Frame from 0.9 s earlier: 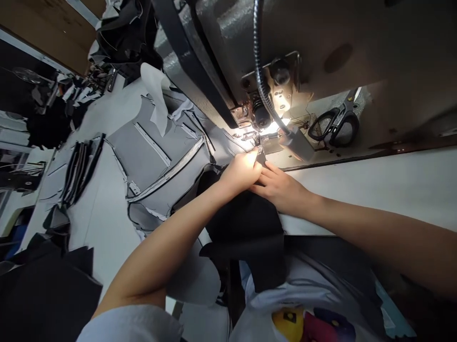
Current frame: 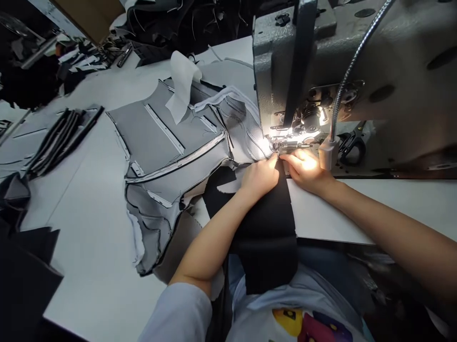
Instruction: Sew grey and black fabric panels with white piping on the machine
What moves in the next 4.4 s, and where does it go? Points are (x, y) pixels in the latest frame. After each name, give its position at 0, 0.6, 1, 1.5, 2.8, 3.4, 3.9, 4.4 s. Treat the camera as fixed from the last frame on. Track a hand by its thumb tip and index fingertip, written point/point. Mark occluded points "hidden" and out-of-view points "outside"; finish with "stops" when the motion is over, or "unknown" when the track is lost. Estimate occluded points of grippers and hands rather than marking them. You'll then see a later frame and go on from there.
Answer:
grey and black fabric cover with white piping: (204, 169) (206, 165) (208, 164) (211, 161) (209, 155) (211, 159) (215, 155) (217, 152)
left hand: (270, 168)/(275, 155) (269, 172)/(269, 157) (270, 167)/(272, 170) (272, 166)/(273, 157) (271, 164)/(270, 154) (273, 163)/(275, 159) (271, 177)/(273, 175) (268, 179)/(275, 160)
right hand: (289, 162)/(279, 158) (291, 172)/(279, 172) (269, 217)/(258, 205) (281, 193)/(270, 193) (283, 161)/(277, 154) (278, 194)/(268, 193) (280, 223)/(262, 208) (283, 235)/(254, 219)

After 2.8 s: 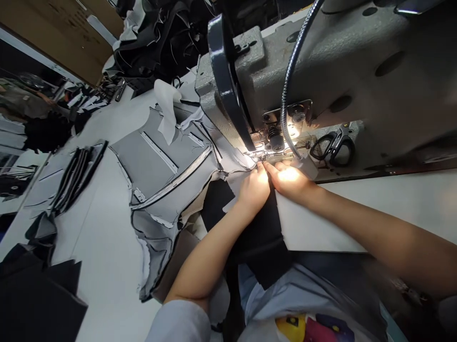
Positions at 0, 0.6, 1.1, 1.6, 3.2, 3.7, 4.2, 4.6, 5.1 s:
grey and black fabric cover with white piping: (196, 179) (198, 183) (200, 179) (202, 176) (182, 165) (192, 162) (197, 161) (200, 162) (200, 158)
left hand: (260, 176)/(259, 165) (261, 175)/(265, 169) (260, 191)/(263, 188) (258, 193)/(264, 171) (228, 182)/(245, 202) (212, 155)/(238, 184) (255, 177)/(255, 176) (251, 171)/(255, 164) (249, 172)/(252, 165)
right hand: (270, 172)/(265, 165) (269, 208)/(260, 207) (275, 238)/(254, 224) (281, 249)/(247, 238) (271, 171)/(263, 170) (266, 168)/(263, 169) (260, 176)/(262, 182) (273, 187)/(257, 177) (280, 197)/(256, 181)

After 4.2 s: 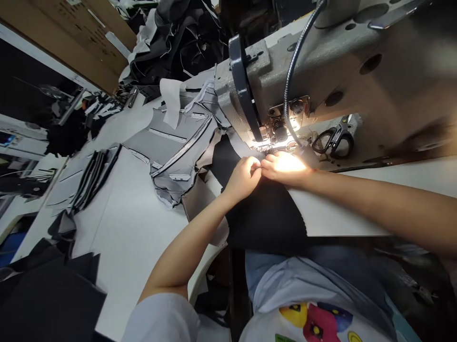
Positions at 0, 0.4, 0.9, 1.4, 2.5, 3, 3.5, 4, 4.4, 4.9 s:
grey and black fabric cover with white piping: (208, 157) (211, 158) (210, 154) (210, 151) (206, 158) (186, 173) (187, 218) (190, 195) (202, 219) (198, 201)
left hand: (261, 170)/(261, 170) (257, 166)/(260, 159) (255, 167)/(258, 161) (259, 161)/(260, 160) (218, 166)/(213, 148) (117, 235)/(137, 221) (251, 198)/(256, 180) (238, 152)/(240, 150) (249, 165)/(259, 163) (259, 171)/(266, 161)
right hand: (265, 170)/(267, 176) (278, 180)/(262, 171) (285, 188)/(261, 174) (278, 185)/(257, 172) (274, 186)/(264, 189) unknown

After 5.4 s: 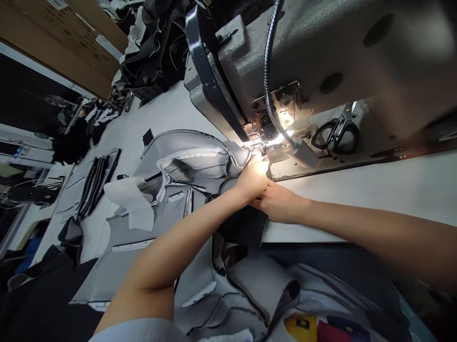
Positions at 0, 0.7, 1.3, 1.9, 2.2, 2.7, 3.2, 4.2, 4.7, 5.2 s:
grey and black fabric cover with white piping: (189, 207) (154, 226) (169, 243) (186, 221) (187, 227) (189, 242) (204, 236) (208, 246) (218, 243) (224, 242)
left hand: (258, 168)/(268, 167) (205, 192)/(210, 175) (245, 212)/(249, 211) (252, 215)/(259, 201) (255, 216)/(265, 199) (243, 207)/(260, 181) (244, 208)/(259, 179) (260, 173)/(265, 160) (243, 186)/(255, 182) (254, 179)/(258, 183)
right hand: (258, 207)/(243, 203) (267, 212)/(243, 212) (270, 193)/(270, 200) (235, 186)/(238, 187) (233, 178)/(233, 178) (261, 211)/(255, 207) (262, 227)/(255, 219) (269, 252)/(269, 245) (255, 235)/(253, 237) (263, 203)/(257, 197)

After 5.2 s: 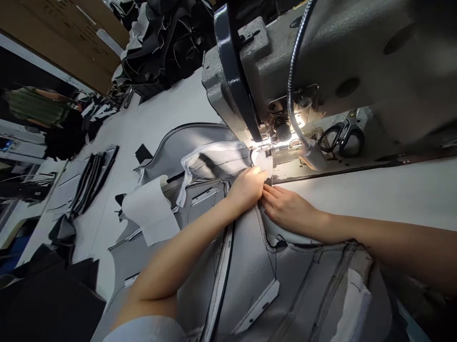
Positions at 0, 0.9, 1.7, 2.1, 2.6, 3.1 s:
grey and black fabric cover with white piping: (228, 242) (232, 231) (231, 232) (230, 225) (232, 228) (230, 229)
left hand: (259, 179)/(263, 183) (262, 164)/(266, 166) (263, 164)/(263, 172) (259, 156)/(260, 164) (258, 155)/(260, 161) (259, 159)/(260, 167)
right hand: (269, 203)/(261, 197) (272, 185)/(266, 171) (276, 174)/(272, 164) stops

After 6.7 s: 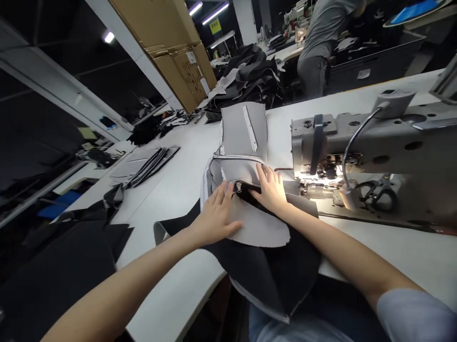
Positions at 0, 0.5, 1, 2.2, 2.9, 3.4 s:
grey and black fabric cover with white piping: (246, 209) (234, 199) (252, 210) (249, 213) (255, 216) (255, 218)
left hand: (240, 218)/(232, 183) (203, 186)/(204, 188) (270, 200)/(276, 204) (245, 206)/(258, 191) (256, 193)/(265, 194) (268, 196)/(273, 199)

